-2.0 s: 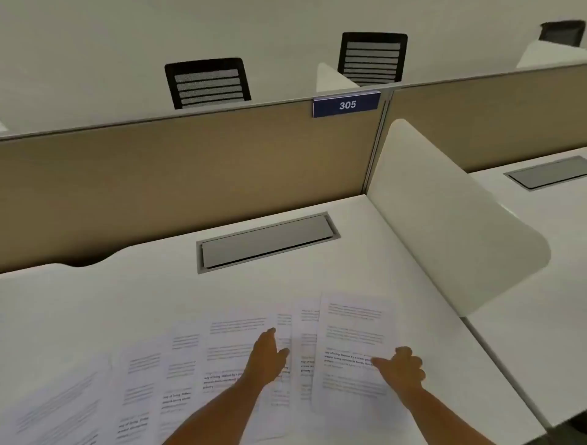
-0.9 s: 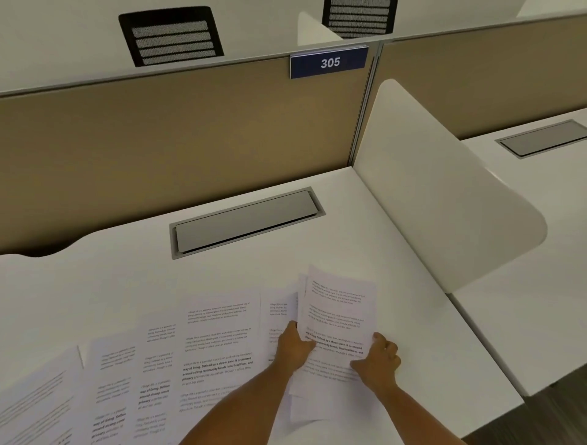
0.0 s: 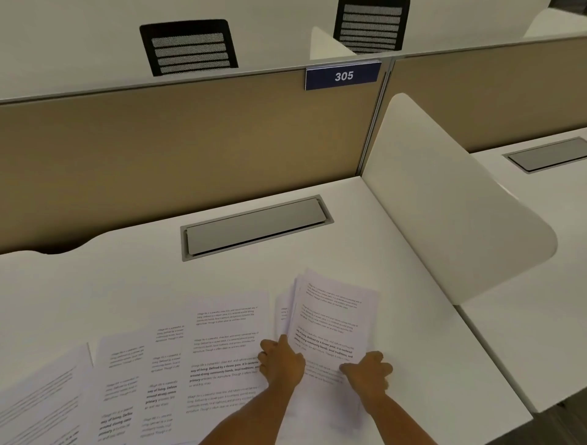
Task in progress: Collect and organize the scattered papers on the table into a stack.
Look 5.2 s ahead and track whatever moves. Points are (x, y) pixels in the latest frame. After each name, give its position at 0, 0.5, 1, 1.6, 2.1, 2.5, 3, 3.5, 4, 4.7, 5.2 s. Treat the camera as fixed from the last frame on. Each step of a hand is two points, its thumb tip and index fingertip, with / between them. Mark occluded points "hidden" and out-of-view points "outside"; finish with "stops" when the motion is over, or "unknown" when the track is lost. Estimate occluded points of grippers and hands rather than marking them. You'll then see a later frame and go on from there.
stack of printed white papers: (328, 347) (321, 348) (305, 331) (274, 366) (219, 375) (223, 369) (221, 367) (198, 373) (177, 389) (182, 386) (152, 397)
left hand: (298, 353)/(284, 339) (307, 342)/(286, 330) (271, 352)/(264, 331) (245, 361)/(241, 343) (195, 373)/(194, 357) (195, 363)/(181, 354) (190, 368)/(183, 355) (162, 379)/(169, 367) (151, 390)/(142, 378) (151, 395)/(154, 376) (111, 403)/(115, 386)
right hand: (339, 369)/(367, 362) (335, 377)/(332, 361) (322, 357)/(326, 346) (292, 351)/(300, 342) (233, 385)/(240, 377) (235, 369)/(248, 358) (238, 362)/(267, 340) (219, 373)/(218, 362) (196, 384)/(204, 381) (205, 381)/(221, 356) (171, 394)/(179, 375)

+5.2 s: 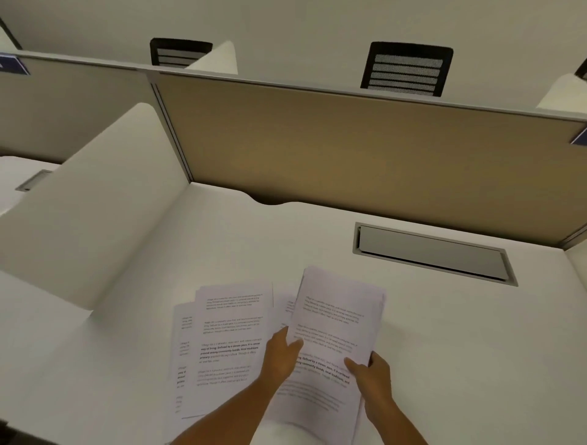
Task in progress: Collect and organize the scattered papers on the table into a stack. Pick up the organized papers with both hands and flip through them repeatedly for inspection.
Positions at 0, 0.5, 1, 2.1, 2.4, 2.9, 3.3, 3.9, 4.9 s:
stack of printed white papers: (328, 355) (299, 363) (297, 361) (229, 355) (228, 355) (220, 352) (241, 325) (319, 350) (321, 340)
left hand: (301, 340)/(301, 328) (273, 348)/(266, 337) (271, 351)/(263, 340) (201, 350)/(201, 344) (201, 346)/(188, 345) (196, 344)/(173, 336) (214, 330)/(213, 312) (290, 357)/(293, 329) (300, 335)/(294, 317)
right hand: (344, 363)/(350, 351) (320, 368)/(326, 367) (315, 364)/(337, 349) (248, 342)/(246, 336) (249, 338)/(265, 327) (236, 344)/(242, 333) (265, 329)/(271, 315) (344, 357)/(360, 323) (351, 339)/(349, 329)

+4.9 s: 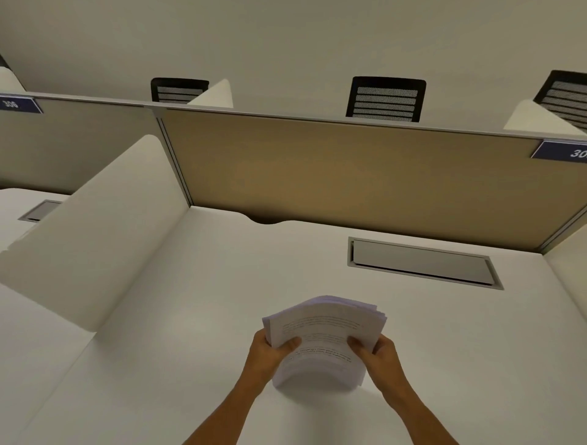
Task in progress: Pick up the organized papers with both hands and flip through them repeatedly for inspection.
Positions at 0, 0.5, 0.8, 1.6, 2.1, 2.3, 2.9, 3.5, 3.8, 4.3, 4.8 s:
stack of printed white papers: (322, 342) (327, 348) (328, 348) (321, 339) (345, 357) (338, 352) (333, 346) (332, 347) (333, 343) (328, 341) (330, 333)
left hand: (302, 338)/(296, 323) (299, 352)/(299, 335) (298, 350)/(298, 334) (286, 326)/(279, 307) (306, 321)/(311, 314) (297, 328)/(299, 326) (290, 338)/(286, 329) (290, 352)/(290, 339) (291, 348)/(293, 338) (287, 358)/(285, 346) (281, 346)/(259, 328)
right hand: (349, 340)/(347, 330) (352, 350)/(348, 341) (355, 353)/(354, 340) (361, 337)/(353, 328) (359, 326)/(354, 329) (383, 348)/(376, 344) (379, 350)/(372, 342) (370, 362)/(371, 349) (372, 361)/(374, 348) (367, 361)/(363, 348) (372, 321)/(365, 324)

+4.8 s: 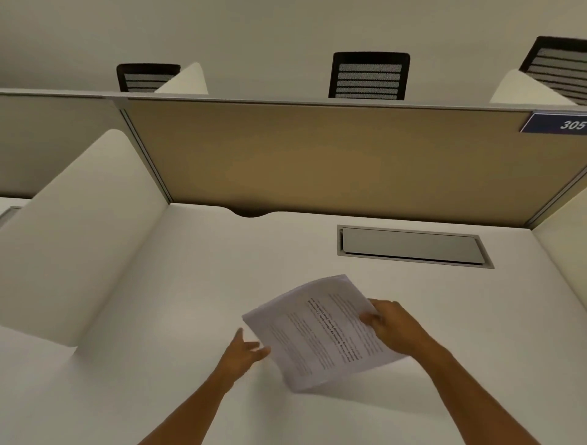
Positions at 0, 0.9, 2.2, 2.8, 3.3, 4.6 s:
stack of printed white papers: (321, 332) (326, 332) (326, 334) (327, 334) (343, 342) (326, 346)
left hand: (272, 349)/(249, 330) (300, 317)/(301, 310) (299, 341)/(299, 324) (303, 350)/(303, 331) (322, 311)/(325, 274) (282, 347)/(281, 335)
right hand: (364, 316)/(357, 320) (362, 326)/(355, 311) (354, 327)/(347, 323) (353, 329)/(346, 326) (346, 313)/(339, 317) (373, 344)/(368, 333)

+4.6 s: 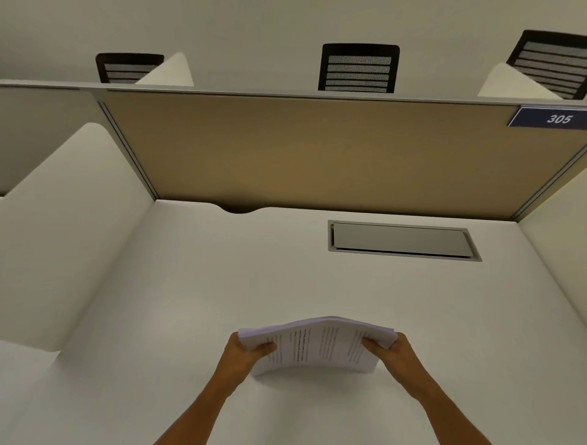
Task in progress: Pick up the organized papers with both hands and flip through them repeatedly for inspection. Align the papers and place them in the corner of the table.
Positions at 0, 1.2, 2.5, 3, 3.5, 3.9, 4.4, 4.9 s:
stack of printed white papers: (317, 344) (319, 334) (308, 364) (286, 376) (245, 329) (197, 300) (165, 270) (165, 249)
left hand: (273, 346)/(272, 334) (277, 349)/(280, 334) (279, 337)/(271, 310) (259, 355)/(264, 344) (212, 325)/(218, 319) (170, 297)/(172, 294) (134, 277)/(134, 275) (135, 257)/(134, 254)
right hand: (364, 341)/(360, 329) (355, 352)/(359, 343) (343, 332)/(338, 319) (316, 323)/(312, 316) (293, 306)/(288, 304) (232, 323)/(230, 319) (190, 287)/(184, 281) (185, 264)/(186, 263)

